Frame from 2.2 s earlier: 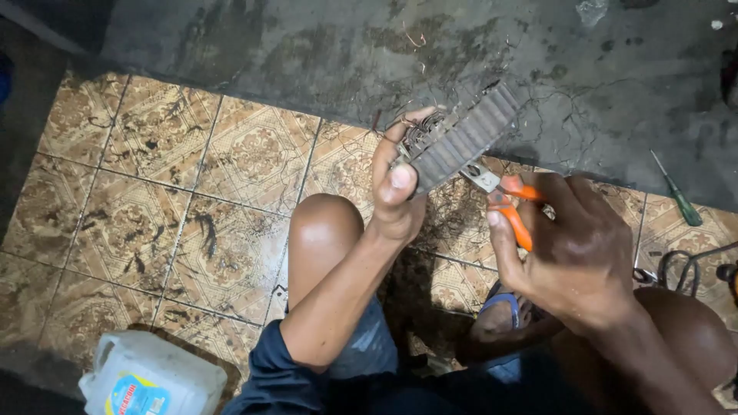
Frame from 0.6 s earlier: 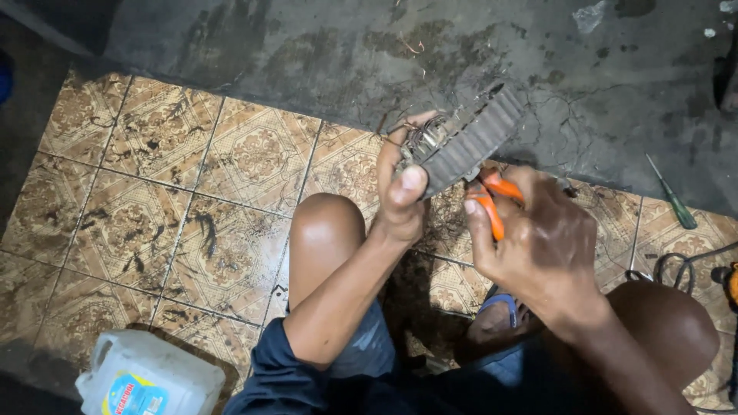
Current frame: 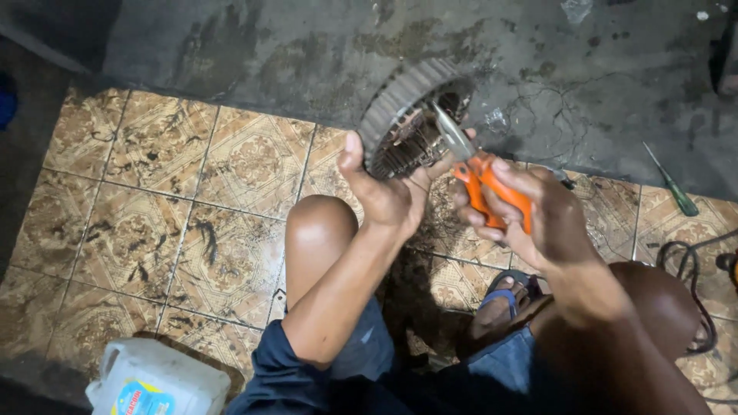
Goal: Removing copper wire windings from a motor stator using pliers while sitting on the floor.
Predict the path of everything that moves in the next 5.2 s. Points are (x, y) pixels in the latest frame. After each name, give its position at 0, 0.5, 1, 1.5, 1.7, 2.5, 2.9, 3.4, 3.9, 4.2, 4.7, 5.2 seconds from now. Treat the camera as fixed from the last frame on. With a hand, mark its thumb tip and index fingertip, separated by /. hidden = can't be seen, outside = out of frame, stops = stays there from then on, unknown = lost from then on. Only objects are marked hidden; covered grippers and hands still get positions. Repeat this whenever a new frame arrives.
ribbed metal motor stator: (415, 118) (409, 120) (439, 149) (425, 145) (431, 155) (454, 156) (432, 145) (448, 160) (455, 153) (426, 139) (443, 146) (430, 142)
orange-handled needle-nose pliers: (474, 169) (483, 220) (495, 219) (514, 215) (518, 219) (487, 221) (468, 222) (485, 215) (487, 202) (470, 203) (477, 195) (469, 202)
left hand: (351, 140)/(414, 98) (358, 164)/(392, 117) (389, 187)/(415, 111) (359, 179)/(418, 113) (369, 194)/(389, 127) (403, 192)/(427, 119) (365, 178)/(425, 117) (388, 198)/(408, 125) (415, 196)/(421, 121) (373, 179)/(414, 120) (392, 186)/(398, 129) (366, 177)/(425, 106)
right hand: (500, 168)/(459, 177) (501, 235)/(471, 224) (520, 219)/(524, 268) (519, 233)/(535, 264) (529, 236)/(521, 231) (483, 237)/(481, 244) (484, 229)/(455, 227) (514, 214)/(469, 216) (479, 210)/(485, 203) (488, 211)/(450, 210) (471, 212)/(473, 200) (500, 199)/(515, 251)

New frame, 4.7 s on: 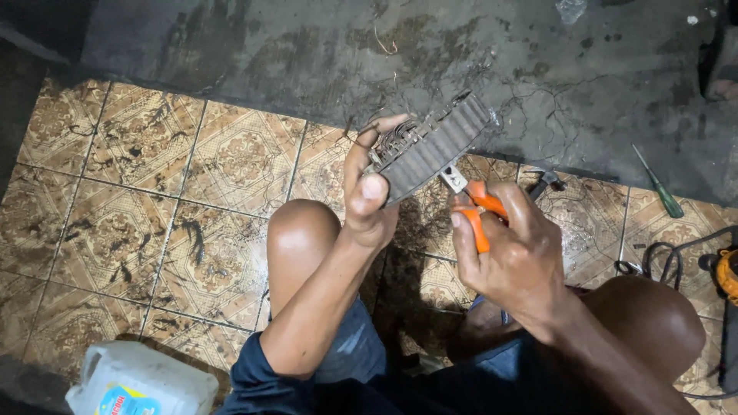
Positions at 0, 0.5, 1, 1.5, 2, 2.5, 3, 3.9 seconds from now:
ribbed metal motor stator: (431, 148) (417, 144) (436, 158) (440, 162) (442, 156) (443, 147) (418, 129) (394, 111)
orange-handled needle-nose pliers: (467, 197) (459, 204) (469, 201) (463, 206) (466, 205) (450, 198) (480, 213) (477, 249)
left hand: (380, 188)/(385, 130) (351, 181)/(412, 107) (385, 203)/(400, 124) (388, 203)/(413, 122) (384, 196)/(417, 118) (395, 188)/(420, 124) (351, 157)/(424, 103) (333, 144)/(379, 93)
right hand: (461, 214)/(463, 202) (490, 202)/(506, 255) (460, 214)/(466, 230) (476, 219)/(449, 219) (484, 197)/(481, 250) (445, 208)/(445, 200) (493, 234)/(485, 258) (484, 277)/(470, 285)

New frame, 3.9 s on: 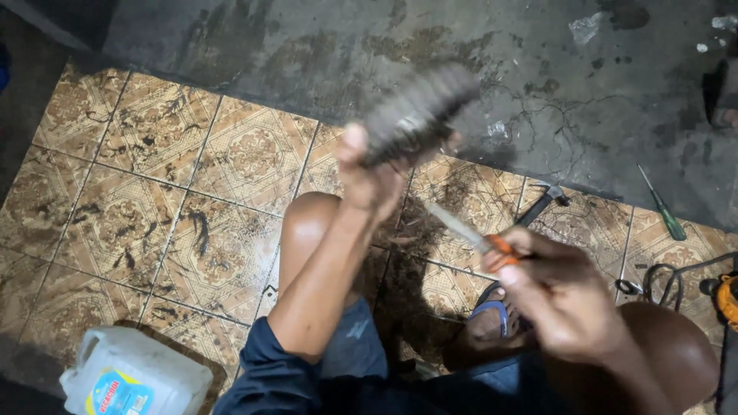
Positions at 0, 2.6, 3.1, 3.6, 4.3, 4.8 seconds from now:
ribbed metal motor stator: (417, 113) (413, 112) (431, 119) (429, 128) (450, 150) (463, 161)
orange-handled needle-nose pliers: (494, 249) hidden (498, 250) (562, 217) (492, 226) (479, 221)
left hand: (359, 141)/(404, 96) (354, 124)/(401, 86) (373, 143)/(439, 99) (376, 154)/(439, 100) (399, 181)/(434, 117) (426, 189)/(446, 131)

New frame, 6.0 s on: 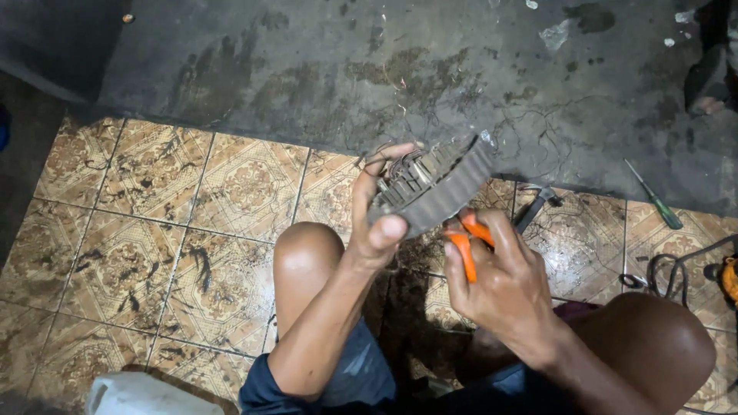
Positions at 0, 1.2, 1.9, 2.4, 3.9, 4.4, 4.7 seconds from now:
ribbed metal motor stator: (434, 184) (417, 174) (422, 169) (418, 184) (431, 164) (414, 166) (396, 174)
orange-handled needle-nose pliers: (461, 234) (454, 225) (449, 221) (457, 227) (443, 219) (463, 239) (452, 256)
left hand: (401, 224)/(410, 147) (371, 209)/(399, 144) (370, 205)/(394, 144) (369, 220)/(393, 147) (385, 193)/(415, 143) (367, 192)/(405, 138) (328, 204)/(404, 140)
right hand: (453, 245)/(456, 233) (482, 231)/(483, 274) (455, 235)/(445, 258) (476, 223)/(490, 274) (438, 232)/(454, 235) (462, 259)/(454, 252) (476, 260)/(449, 272)

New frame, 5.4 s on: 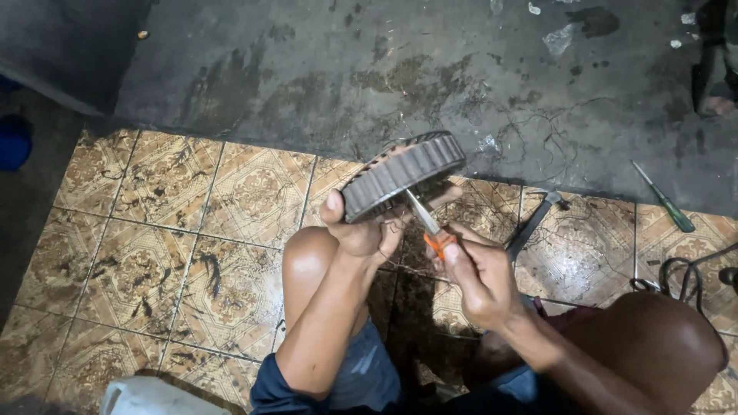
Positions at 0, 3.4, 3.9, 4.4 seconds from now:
ribbed metal motor stator: (401, 176) hidden hidden (374, 189)
orange-handled needle-nose pliers: (437, 237) (616, 275) (612, 279) (606, 285)
right hand: (450, 251)/(434, 278) (619, 288)/(598, 303) (617, 296)/(593, 320) (600, 306)/(583, 299)

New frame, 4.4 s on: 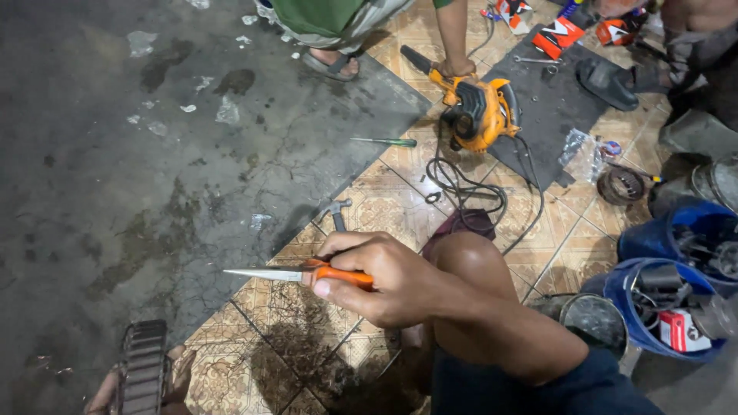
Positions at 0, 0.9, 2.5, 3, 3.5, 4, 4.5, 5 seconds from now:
ribbed metal motor stator: (143, 369) (149, 366) hidden hidden (143, 345) (95, 368) (94, 371) (81, 383)
orange-handled needle-nose pliers: (314, 274) (317, 262) (318, 252) (311, 253) (319, 250) (316, 225) (268, 305) (242, 334)
left hand: (91, 403)/(95, 399) (118, 370)/(144, 343) unknown
right hand: (322, 293)/(318, 294) (325, 278)/(328, 290) (338, 256)/(341, 282) (338, 248)/(335, 278) (339, 248)/(332, 276) (347, 234)/(322, 236) (285, 285)/(287, 313) (262, 314)/(244, 332)

